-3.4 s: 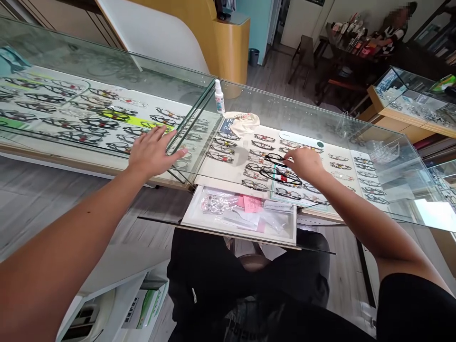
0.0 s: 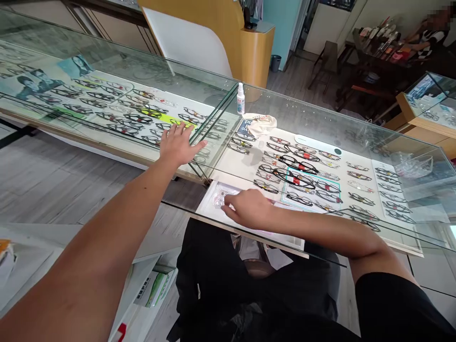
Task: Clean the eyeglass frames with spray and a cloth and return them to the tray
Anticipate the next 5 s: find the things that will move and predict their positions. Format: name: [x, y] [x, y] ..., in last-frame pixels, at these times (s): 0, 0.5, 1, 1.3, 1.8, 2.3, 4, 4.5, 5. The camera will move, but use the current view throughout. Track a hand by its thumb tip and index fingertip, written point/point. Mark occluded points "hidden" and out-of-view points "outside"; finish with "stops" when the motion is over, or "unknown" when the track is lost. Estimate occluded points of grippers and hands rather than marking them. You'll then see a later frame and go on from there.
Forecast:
thin-rimmed glasses with yellow tag: [239, 148] [239, 148] [231, 174] [224, 195] [260, 163] [303, 139] [303, 144] stops
right hand: [224, 206]/[230, 205] [234, 159]/[237, 155] unknown

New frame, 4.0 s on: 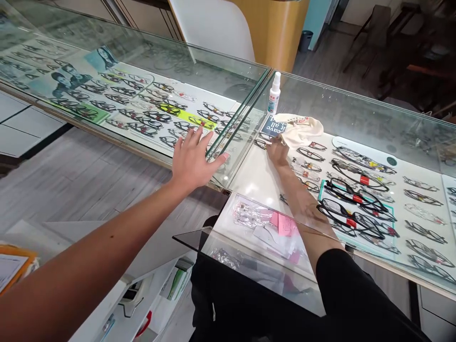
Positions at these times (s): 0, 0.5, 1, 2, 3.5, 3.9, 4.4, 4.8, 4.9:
black glasses with yellow tag: hidden hidden hidden [245, 226] [366, 148] stops
thin dark-rimmed glasses: [264, 145] [264, 145] [264, 153] [263, 174] [263, 174] [261, 173] [259, 177] [249, 259] [254, 276]

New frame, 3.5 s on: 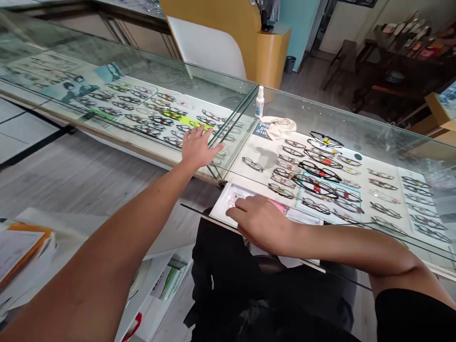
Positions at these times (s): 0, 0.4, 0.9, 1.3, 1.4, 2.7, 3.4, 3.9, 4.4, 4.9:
thin dark-rimmed glasses: [252, 164] [250, 163] [248, 167] [239, 208] [242, 209] [336, 125] stops
shallow white drawer: [265, 219] [265, 219] [265, 219] [265, 219] [265, 219] [265, 219] [267, 207] [267, 202] hidden hidden
clear glass cabinet door: [267, 234] [267, 234] [267, 234] [267, 234] [267, 234] [267, 234] [264, 209] [271, 197] [271, 191] [272, 190]
right hand: [242, 216]/[233, 218] [252, 177]/[250, 176] [251, 174]/[249, 174] [249, 227]/[245, 215] [255, 225]/[249, 211] [323, 193]/[322, 167] [326, 240]/[351, 209] [332, 224]/[357, 192] [336, 211]/[355, 186] [335, 209]/[355, 187]

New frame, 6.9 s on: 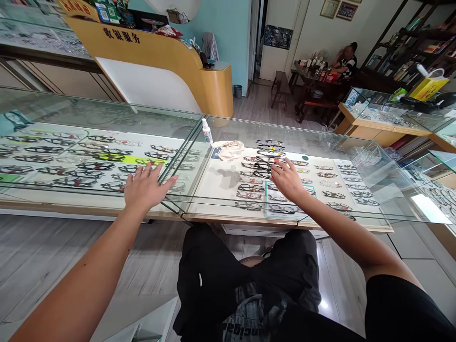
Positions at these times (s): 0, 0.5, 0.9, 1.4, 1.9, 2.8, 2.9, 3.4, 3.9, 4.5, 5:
black round glasses with red tag: [271, 167] [270, 161] [269, 161] [271, 164] [271, 163] [272, 138] [275, 139] [274, 139] [261, 125] [274, 128] [274, 130]
right hand: [271, 177]/[270, 173] [270, 168]/[270, 165] [269, 159]/[271, 154] [292, 142]/[285, 138] [293, 141]/[288, 138] [276, 142]/[276, 147] [275, 142]/[275, 148] [276, 140]/[276, 147] [280, 141]/[282, 147] [270, 151]/[268, 136] [283, 142]/[291, 123]

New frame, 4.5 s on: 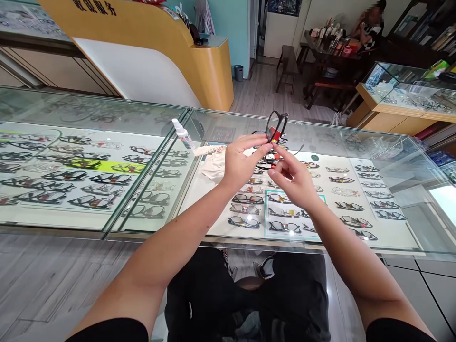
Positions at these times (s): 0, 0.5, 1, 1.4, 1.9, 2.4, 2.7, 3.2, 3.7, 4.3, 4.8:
white spray bottle: [183, 134] [183, 134] [183, 134] [183, 134] [194, 134] [209, 134] [223, 134] [252, 155] [261, 163] [239, 136] [178, 130]
black round glasses with red tag: [276, 133] [277, 136] [281, 147] [285, 153] [296, 144] [301, 140] [294, 146] [282, 159] [288, 155] [297, 145] [306, 141]
left hand: [272, 145]/[272, 142] [276, 148]/[275, 146] [282, 157]/[280, 154] [283, 160]/[285, 157] [190, 123]/[173, 108] unknown
right hand: [269, 172]/[266, 147] [289, 158]/[302, 127] [274, 165]/[273, 151] [276, 163]/[273, 153] [292, 155]/[284, 151] [298, 150]/[289, 148] [291, 157]/[282, 156] [280, 164]/[269, 172] [288, 157]/[273, 164] [299, 148]/[284, 150] [306, 142]/[292, 144]

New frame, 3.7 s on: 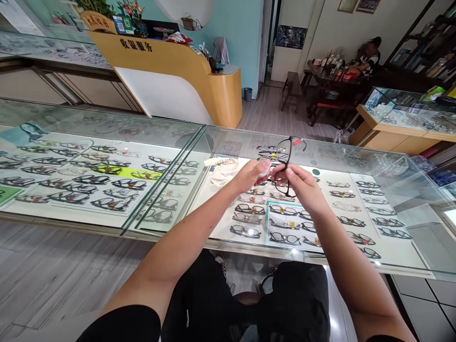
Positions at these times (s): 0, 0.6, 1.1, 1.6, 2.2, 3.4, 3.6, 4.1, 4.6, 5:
white spray bottle: [263, 173] [246, 151] [194, 144] stops
cream cleaning cloth: [222, 170] [222, 170] [222, 170] [222, 170] [225, 173] [258, 167] [261, 173] [262, 172] [266, 173] [263, 177]
black round glasses with red tag: [286, 167] [295, 159] [303, 156] [301, 157] [298, 159] [287, 168] [284, 172] [279, 174] stops
left hand: [272, 158]/[262, 181] [251, 141]/[249, 156] [203, 147]/[197, 143] [204, 145]/[188, 136] [237, 171]/[230, 167] [262, 150]/[261, 156] [272, 158]/[270, 162] [273, 157]/[270, 161] [278, 170]/[277, 169] [279, 168]/[273, 168]
right hand: [286, 169]/[273, 174] [295, 161]/[283, 163] [301, 157]/[290, 158] [300, 157]/[289, 160] [299, 158]/[288, 160] [290, 166]/[277, 174] [287, 169]/[274, 179] [281, 173]/[270, 185] [281, 173]/[272, 186] [278, 175]/[270, 187]

